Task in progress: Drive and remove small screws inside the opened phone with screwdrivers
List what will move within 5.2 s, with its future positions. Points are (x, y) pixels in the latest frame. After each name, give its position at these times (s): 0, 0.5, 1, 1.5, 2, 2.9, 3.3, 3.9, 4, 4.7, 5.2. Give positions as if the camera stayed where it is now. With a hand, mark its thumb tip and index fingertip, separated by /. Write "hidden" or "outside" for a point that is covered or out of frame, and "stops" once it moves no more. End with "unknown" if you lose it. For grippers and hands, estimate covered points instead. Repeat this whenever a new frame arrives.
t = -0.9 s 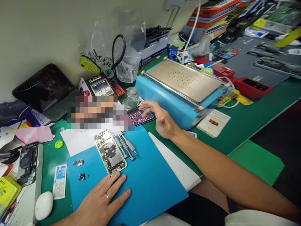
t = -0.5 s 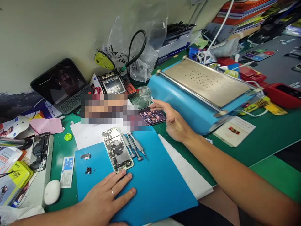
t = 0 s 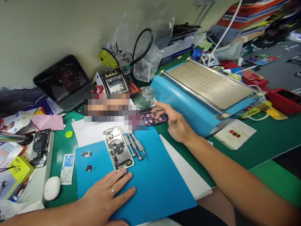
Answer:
right hand: (176, 119)/(152, 102) (174, 118)/(153, 103) (171, 116)/(155, 100) (173, 122)/(152, 103) (172, 126)/(150, 106) (171, 125)/(149, 106) (173, 125)/(151, 105) (178, 119)/(155, 103) (175, 120)/(153, 104) stops

